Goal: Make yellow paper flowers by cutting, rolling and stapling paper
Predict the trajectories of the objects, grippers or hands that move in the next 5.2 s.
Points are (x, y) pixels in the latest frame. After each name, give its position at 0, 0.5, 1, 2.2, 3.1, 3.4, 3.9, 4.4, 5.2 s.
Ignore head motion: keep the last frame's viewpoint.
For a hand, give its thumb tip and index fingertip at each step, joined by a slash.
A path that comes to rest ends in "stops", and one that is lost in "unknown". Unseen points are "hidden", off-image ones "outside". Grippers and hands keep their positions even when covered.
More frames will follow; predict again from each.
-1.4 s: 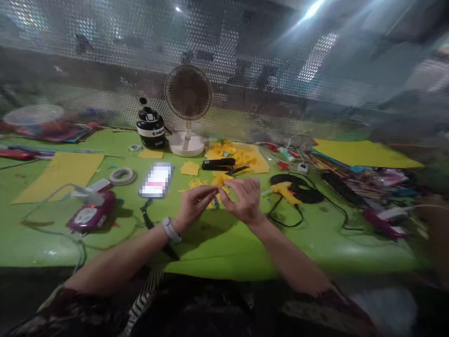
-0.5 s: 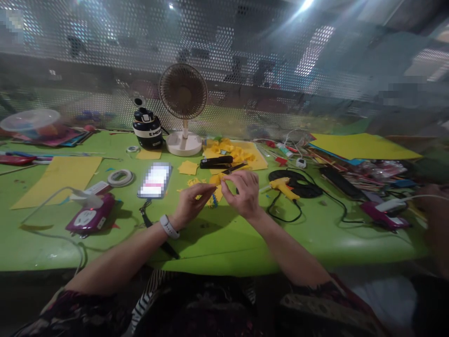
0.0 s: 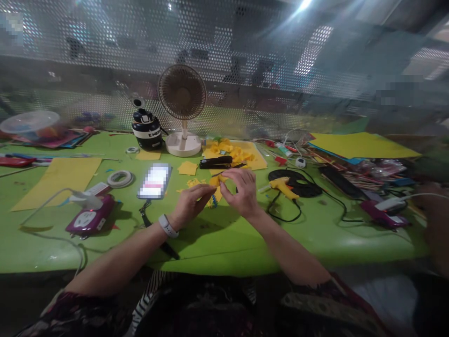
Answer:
left hand: (213, 194)/(217, 190) (208, 192)/(213, 186) (209, 190)/(213, 187) (209, 192)/(212, 189) (210, 189)/(212, 187) (210, 190)/(212, 187) (209, 190)/(212, 188) (206, 184)/(210, 181) (204, 183)/(203, 178)
right hand: (222, 181)/(221, 176) (222, 181)/(219, 176) (222, 181)/(224, 179) (221, 181)/(220, 183) (218, 184)/(218, 186) (217, 185)/(218, 188) (217, 185)/(218, 187) (221, 180)/(220, 180) (220, 181)/(220, 181)

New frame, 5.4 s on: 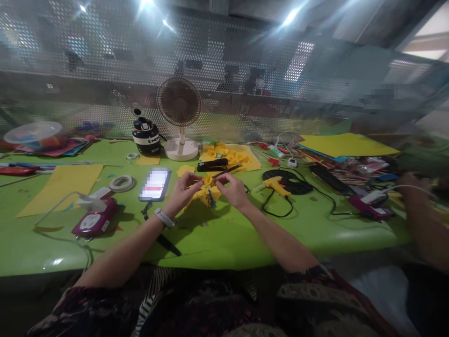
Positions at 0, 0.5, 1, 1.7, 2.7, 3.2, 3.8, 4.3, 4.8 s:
yellow paper flower: (209, 181) (239, 153) (234, 157) hidden hidden hidden hidden hidden hidden
small yellow paper square: (185, 170) (185, 170) (185, 170) (185, 170) (185, 170) (185, 170) (186, 171) (194, 176) (204, 178)
left hand: (203, 182)/(200, 180) (194, 174)/(190, 168) (188, 171)/(186, 166) (188, 172)/(187, 169) (186, 191)/(184, 191) (179, 178)/(180, 182) (187, 170)/(184, 178) (192, 174)/(195, 174) (206, 186)/(208, 181)
right hand: (217, 182)/(216, 182) (240, 153)/(242, 152) (234, 156)/(236, 154) unknown

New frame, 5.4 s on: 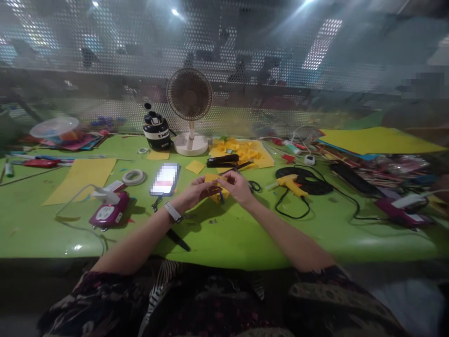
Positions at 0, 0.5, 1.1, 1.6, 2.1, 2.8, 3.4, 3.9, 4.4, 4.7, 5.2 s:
left hand: (215, 183)/(218, 180) (216, 183)/(219, 180) (214, 182)/(214, 170) (215, 179)/(214, 165) (216, 183)/(213, 172) (213, 181)/(210, 170) (210, 180)/(207, 168) (207, 181)/(204, 168) (207, 169)/(208, 175) (208, 173)/(204, 180) (216, 184)/(214, 186)
right hand: (217, 180)/(221, 181) (217, 181)/(222, 181) (224, 170)/(227, 175) (218, 175)/(221, 182) (217, 178)/(226, 187) (217, 178)/(220, 181) (217, 183)/(220, 184) (216, 183)/(220, 184) (215, 182)/(216, 183) (220, 184)/(217, 174) (217, 185)/(213, 185)

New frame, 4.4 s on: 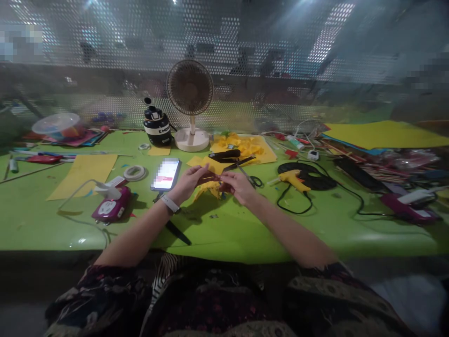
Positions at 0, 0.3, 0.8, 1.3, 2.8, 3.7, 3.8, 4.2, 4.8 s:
small yellow paper square: (216, 168) (211, 171) (215, 175) (217, 177) (215, 180) (215, 176) (217, 175) (215, 174) (208, 170)
left hand: (208, 164)/(209, 171) (209, 168)/(205, 175) (217, 179)/(215, 181) (218, 180)/(221, 181) (221, 187)/(222, 193) (217, 178)/(217, 183) (216, 175)/(217, 182) (216, 177)/(212, 181) (211, 170)/(205, 175)
right hand: (216, 178)/(217, 178) (221, 179)/(218, 169) (218, 180)/(214, 180) (217, 176)/(222, 176) (216, 179)/(224, 185) (217, 177)/(225, 186) (216, 177)/(224, 187) (216, 175)/(223, 184) (250, 184)/(255, 183)

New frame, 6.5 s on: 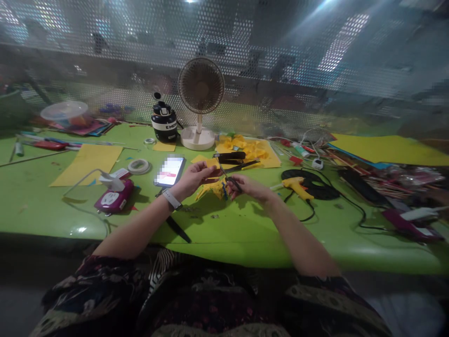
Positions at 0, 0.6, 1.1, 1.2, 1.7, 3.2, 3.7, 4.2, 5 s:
small yellow paper square: (213, 165) (211, 164) (210, 163) (211, 163) (212, 165) (215, 168) (213, 167) (206, 172) (209, 174)
black-handled scissors: (229, 179) (229, 179) (228, 178) (228, 178) (229, 179) (229, 179) (232, 173) (245, 176) (247, 181)
left hand: (215, 168)/(210, 170) (215, 167)/(210, 170) (214, 166)/(210, 170) (214, 166)/(210, 170) (213, 165)/(209, 170) (215, 166)/(212, 170) (212, 165)/(210, 168) (206, 162)/(209, 164) (212, 174)/(215, 166)
right hand: (223, 187)/(227, 186) (223, 185)/(228, 186) (221, 184)/(229, 185) (221, 183)/(229, 185) (220, 185)/(231, 186) (220, 183)/(231, 185) (223, 177)/(234, 181) (243, 181)/(253, 184) (248, 185)/(253, 185)

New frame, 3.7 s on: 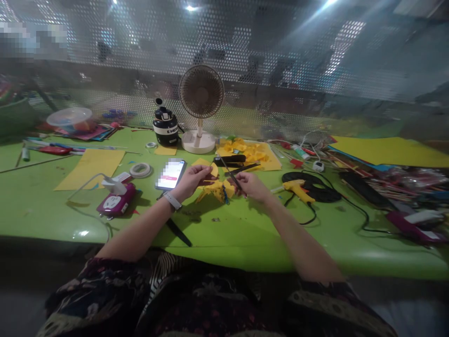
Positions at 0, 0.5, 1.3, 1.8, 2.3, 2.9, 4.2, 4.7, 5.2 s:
small yellow paper square: (213, 170) (206, 176) (209, 178) (218, 183) (206, 176) (205, 181) (222, 183) (221, 177) (222, 179)
black-handled scissors: (232, 176) (245, 179) (247, 184) (257, 186) hidden hidden hidden hidden hidden
left hand: (212, 168)/(210, 172) (206, 165)/(210, 167) (213, 177)/(215, 169) (223, 193)/(225, 172) (207, 176)/(204, 179) (203, 184)/(195, 190) (219, 179)/(214, 182) (220, 172)/(224, 179) (223, 182)/(224, 183)
right hand: (223, 180)/(235, 184) (244, 183)/(254, 187) (249, 188)/(253, 188) (220, 185)/(225, 190) (227, 183)/(233, 183) (227, 189)/(234, 186) (228, 187)/(223, 180) (227, 177)/(230, 180) (226, 178)/(229, 181)

